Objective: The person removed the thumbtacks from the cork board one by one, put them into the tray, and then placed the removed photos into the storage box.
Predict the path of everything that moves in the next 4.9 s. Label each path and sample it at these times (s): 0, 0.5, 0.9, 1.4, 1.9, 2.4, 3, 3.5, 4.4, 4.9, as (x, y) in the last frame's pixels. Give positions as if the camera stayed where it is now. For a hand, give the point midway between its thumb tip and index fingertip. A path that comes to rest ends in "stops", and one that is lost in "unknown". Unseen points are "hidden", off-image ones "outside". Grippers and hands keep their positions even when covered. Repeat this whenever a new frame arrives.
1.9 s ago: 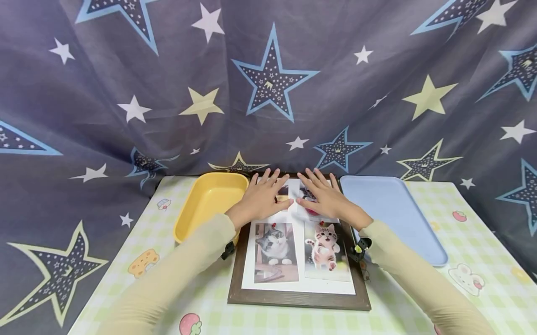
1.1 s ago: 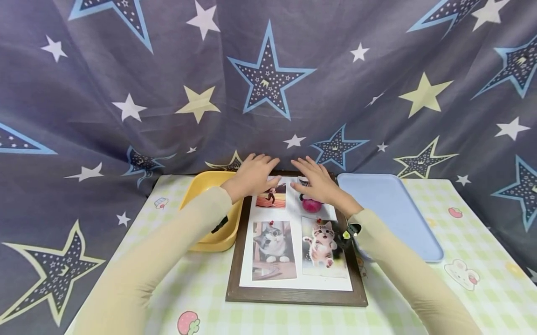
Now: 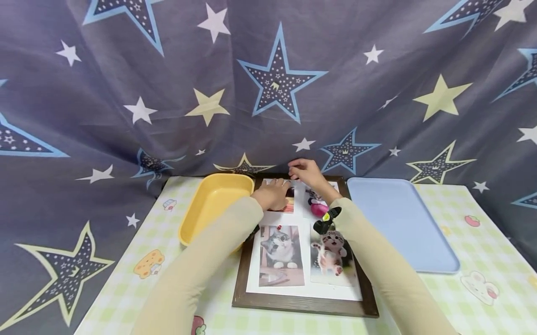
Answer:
left hand: (282, 191) (281, 191) (281, 196) (279, 199) (277, 201) (276, 203) (277, 201) stops
right hand: (284, 167) (284, 171) (281, 176) (276, 182) stops

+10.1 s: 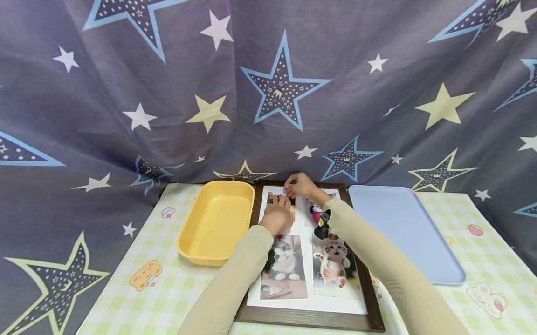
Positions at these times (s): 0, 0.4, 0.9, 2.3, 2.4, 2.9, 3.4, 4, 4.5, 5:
red thumbtack: (286, 190) (288, 188) (299, 185) (361, 181) (365, 181) (372, 188) (373, 193) (370, 197) stops
right hand: (279, 187) (282, 186) (290, 184) (353, 176) (356, 177) (361, 182) (362, 188) (362, 192) stops

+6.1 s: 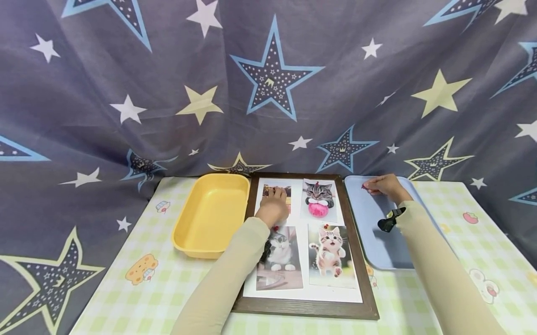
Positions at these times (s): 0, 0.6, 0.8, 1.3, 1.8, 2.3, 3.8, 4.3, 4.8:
right hand: (356, 185) (356, 185) (356, 185) (356, 186) (357, 186) (356, 185) (294, 171) (284, 173) (282, 175)

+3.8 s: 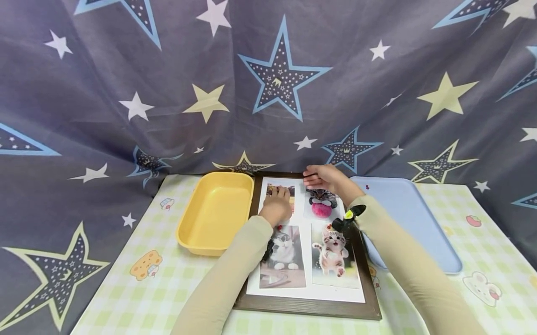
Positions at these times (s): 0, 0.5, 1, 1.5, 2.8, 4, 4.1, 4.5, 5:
left hand: (281, 196) (281, 197) (283, 196) (282, 197) (279, 195) (258, 166) (248, 164) (201, 172) (188, 195)
right hand: (299, 171) (288, 173) (286, 174) (284, 174) (285, 187) (284, 192) stops

